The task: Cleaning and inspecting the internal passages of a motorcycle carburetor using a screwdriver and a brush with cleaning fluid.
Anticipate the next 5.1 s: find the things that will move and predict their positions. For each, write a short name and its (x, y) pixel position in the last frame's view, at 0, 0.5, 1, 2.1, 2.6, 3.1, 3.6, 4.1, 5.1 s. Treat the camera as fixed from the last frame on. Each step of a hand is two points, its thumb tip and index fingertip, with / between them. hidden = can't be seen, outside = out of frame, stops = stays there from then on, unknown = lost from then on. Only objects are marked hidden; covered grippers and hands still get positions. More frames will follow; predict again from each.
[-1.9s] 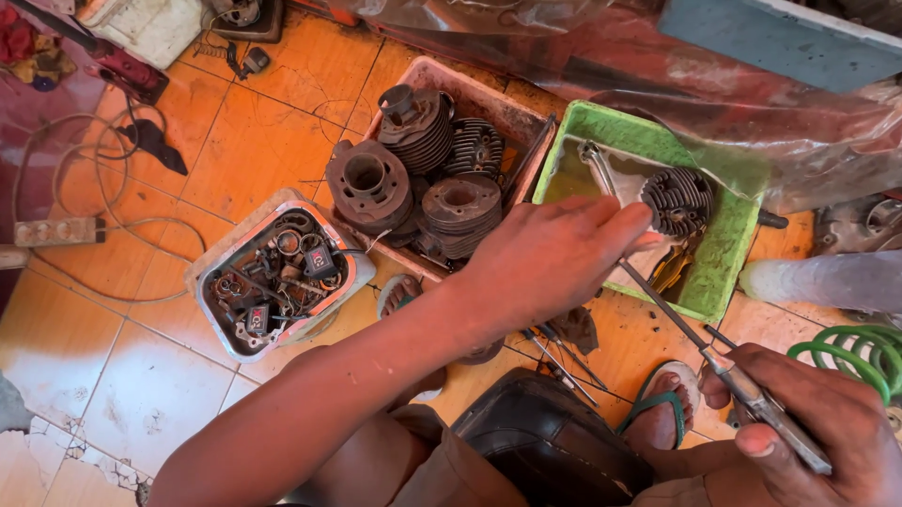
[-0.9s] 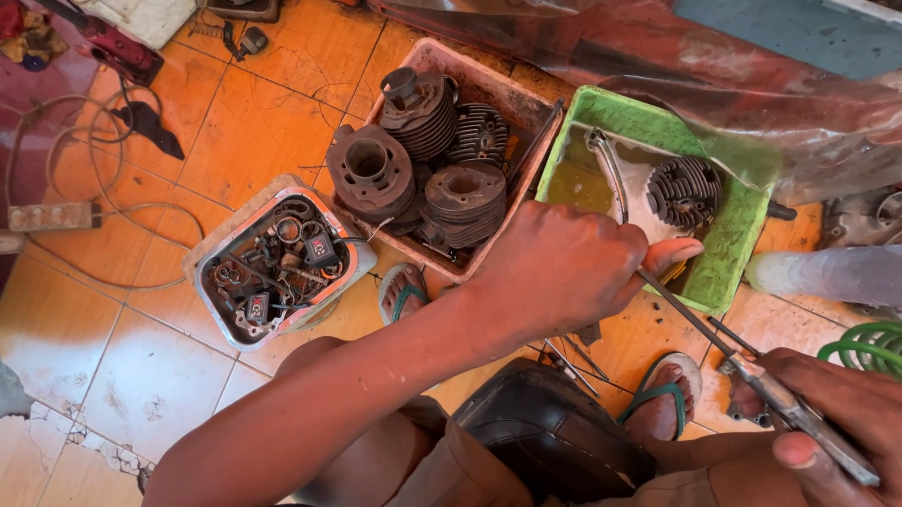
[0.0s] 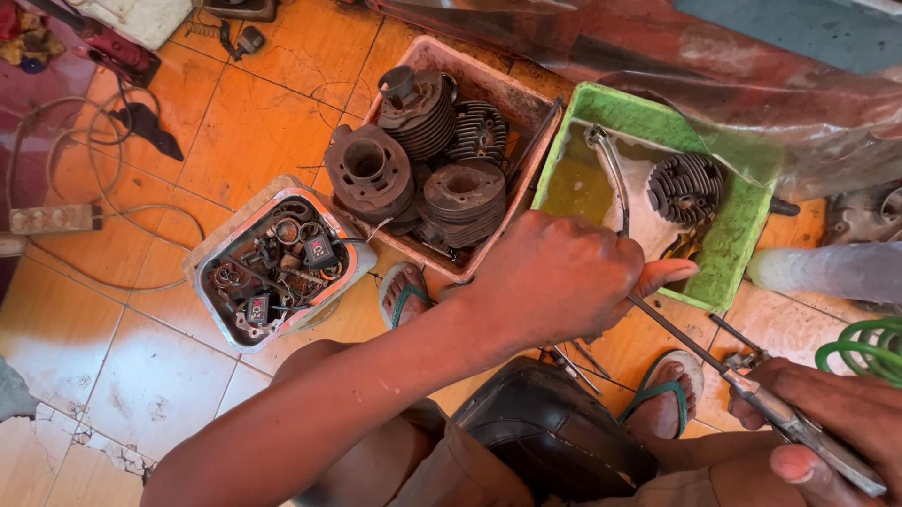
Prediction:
metal air blow gun with green coiled hose: (768, 404) (753, 399) (737, 388) (738, 395) (743, 396) (753, 411) (743, 394) (744, 405) (727, 392)
left hand: (675, 266)/(586, 276) (664, 265)/(579, 281) (656, 265)/(576, 283) (679, 276)/(601, 296) (678, 281)/(598, 302) (689, 283)/(600, 311) (689, 274)/(609, 302) (696, 282)/(614, 308) (697, 282)/(615, 300)
right hand: (775, 456)/(749, 415) (742, 449)/(730, 398) (720, 440)/(713, 396) (727, 458)/(724, 380) (724, 442)/(723, 400) (739, 457)/(732, 433) (736, 443)/(713, 390) (729, 458)/(722, 395) (691, 443)/(703, 397)

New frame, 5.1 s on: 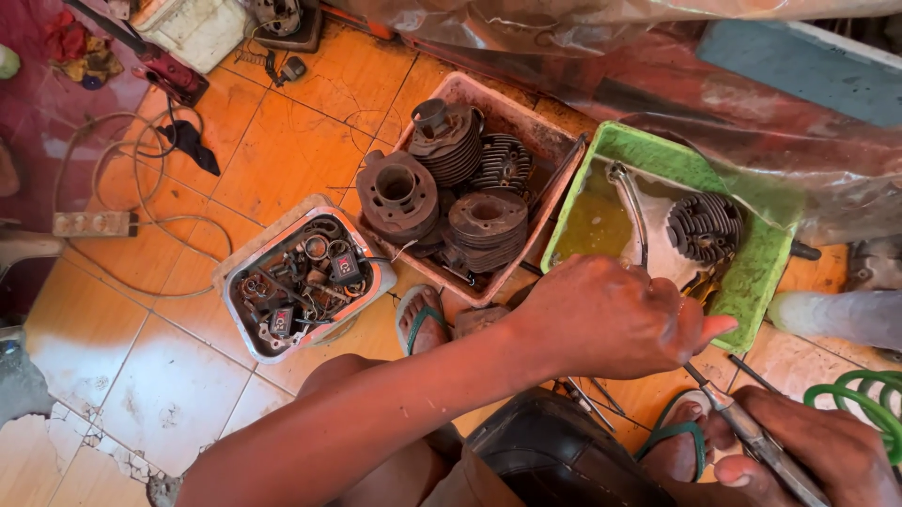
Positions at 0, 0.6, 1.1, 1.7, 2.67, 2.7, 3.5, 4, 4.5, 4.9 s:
metal air blow gun with green coiled hose: (747, 430) (753, 429) (754, 430) (744, 424) (733, 341) (725, 337) (746, 430) outside outside outside
small brass carburetor jet: hidden hidden hidden hidden (578, 208) (583, 203) (687, 315) (737, 369) (823, 417) (806, 420)
left hand: (721, 313)/(639, 326) (720, 320)/(649, 329) (727, 312)/(648, 329) (727, 308)/(666, 313) (573, 184)/(585, 169) (577, 181)/(587, 168) (707, 291)/(696, 291) (740, 377)/(739, 375) (810, 413)/(815, 412) (794, 417)/(799, 410)
right hand: (709, 479)/(722, 434) (711, 480)/(731, 447) (707, 481)/(732, 436) (701, 472)/(713, 429) (697, 357)/(702, 352) (688, 360)/(694, 353) (730, 459)/(744, 429) outside outside outside

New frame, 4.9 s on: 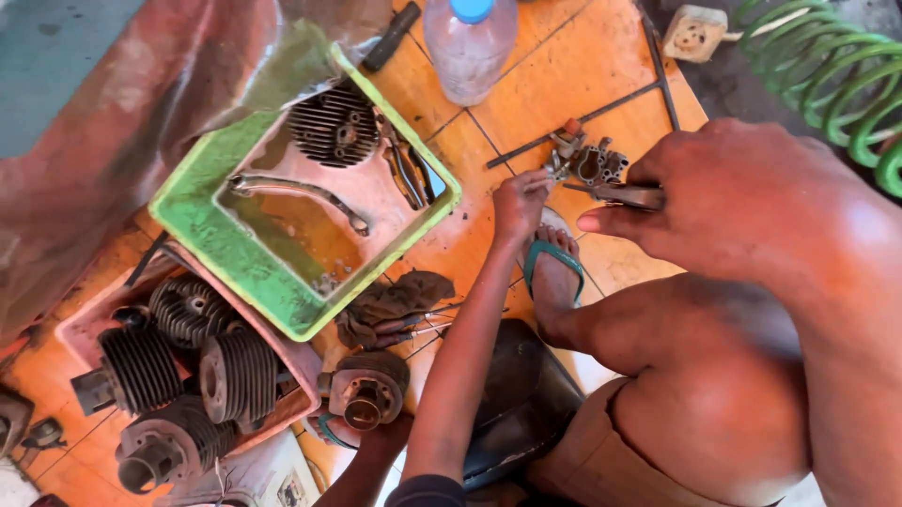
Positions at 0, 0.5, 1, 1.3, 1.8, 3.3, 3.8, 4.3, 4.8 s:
metal air blow gun with green coiled hose: (627, 194) (501, 231) (402, 400) (361, 466) (364, 411) (398, 449) (392, 361) (332, 283) (358, 272)
left hand: (546, 188)/(545, 175) (459, 240)/(464, 228) (307, 414)/(304, 361) (297, 415)/(305, 375) (305, 406)/(314, 376) (309, 377)/(283, 360) (303, 303)/(301, 287) (324, 289)/(333, 271) (314, 298)/(339, 271)
right hand: (597, 219)/(659, 220) (492, 271)/(550, 262) (402, 440)/(446, 396) (362, 506)/(408, 455) (366, 447)/(393, 404) (396, 484)/(413, 433) (401, 399)/(410, 387) (324, 309)/(367, 316) (343, 288)/(376, 284)

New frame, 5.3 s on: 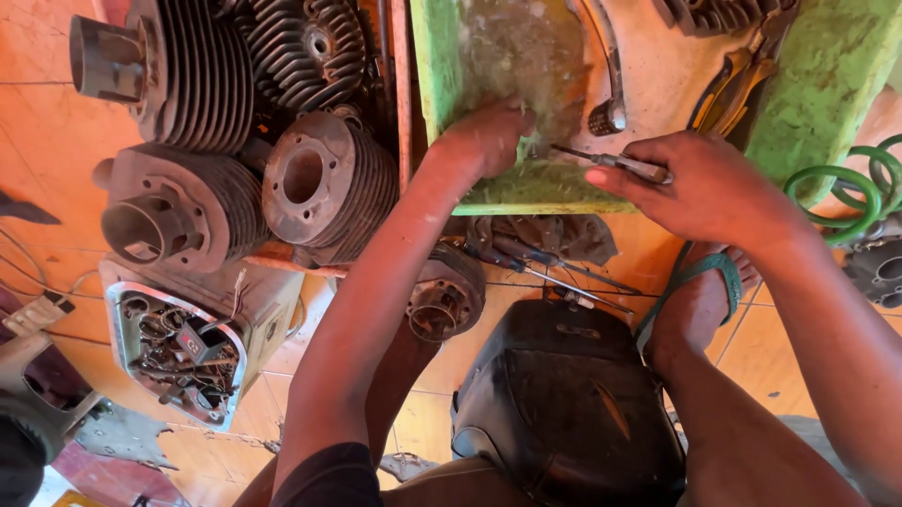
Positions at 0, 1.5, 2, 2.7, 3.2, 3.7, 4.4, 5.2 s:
metal air blow gun with green coiled hose: (624, 165) (623, 171) (629, 152) (629, 157) (618, 157) (633, 166) (645, 171) (698, 384)
left hand: (486, 148)/(526, 136) (484, 141)/(484, 144) (512, 120)/(545, 111) (495, 151)/(480, 156) (522, 166)/(482, 172) (482, 237)/(474, 192) (555, 177)/(483, 189) (501, 128)/(524, 175)
right hand: (598, 180)/(634, 182) (602, 180)/(624, 182) (613, 168)/(637, 171) (607, 167)/(633, 164) (600, 174)/(623, 165) (612, 182)/(635, 173) (622, 186)/(652, 189) (669, 431)/(718, 381)

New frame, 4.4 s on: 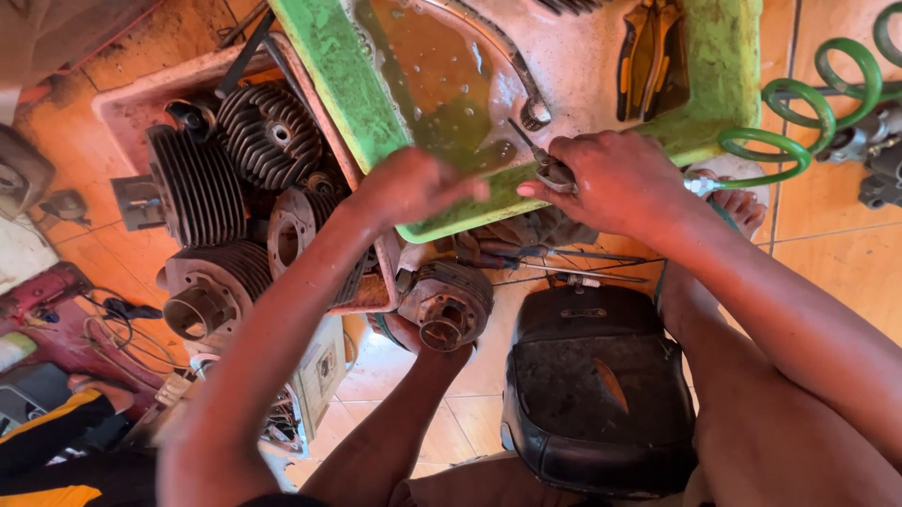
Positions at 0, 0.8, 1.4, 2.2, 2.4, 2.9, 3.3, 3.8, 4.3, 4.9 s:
metal air blow gun with green coiled hose: (547, 163) (549, 334) (504, 332) (527, 355) (524, 346) (527, 325) (526, 320) (534, 332) (512, 347) (534, 290)
left hand: (478, 186)/(428, 210) (417, 158)/(447, 191) (402, 192)/(420, 214) (427, 194)/(444, 215) (431, 195)/(450, 217) (455, 214)/(482, 232) (485, 238)/(497, 254) (516, 217)/(501, 221) (517, 218)/(508, 215) (465, 182)/(479, 198)
right hand: (525, 181)/(565, 176) (533, 380)/(585, 331) (495, 353)/(525, 321) (516, 376)/(544, 345) (516, 369)/(543, 340) (520, 353)/(543, 321) (524, 346)/(541, 314) (521, 356)/(547, 320) (494, 378)/(524, 344) (506, 316)/(551, 280)

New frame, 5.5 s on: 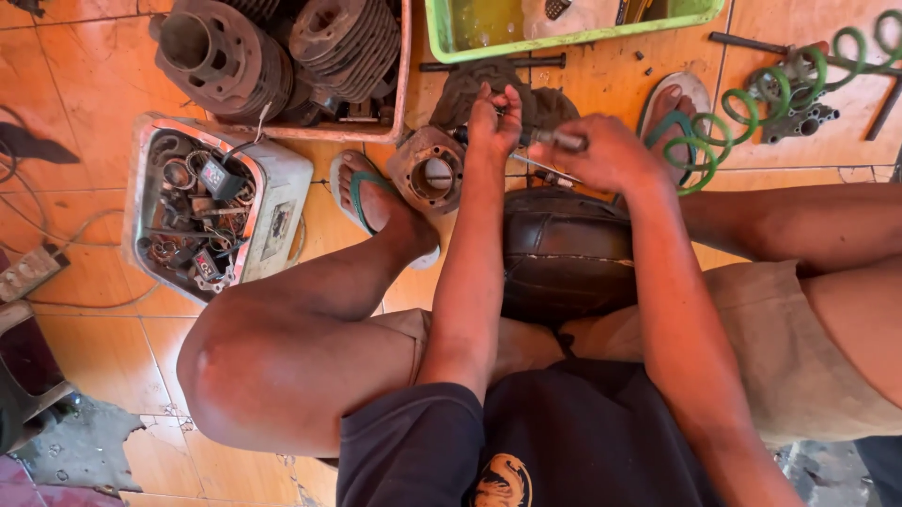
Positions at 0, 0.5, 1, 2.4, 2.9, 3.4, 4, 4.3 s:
left hand: (483, 84)/(492, 90) (483, 82)/(490, 92) (473, 65)/(485, 86) (492, 89)/(500, 104) (475, 85)/(499, 104) (467, 74)/(465, 84) (467, 84)/(450, 73) (466, 81)/(455, 82)
right hand: (535, 149)/(574, 157) (536, 150)/(567, 145) (535, 146)/(567, 142) (538, 146)/(571, 147) (538, 150)/(565, 150) (532, 143)/(564, 148) (531, 132)/(562, 139) (532, 132)/(558, 133)

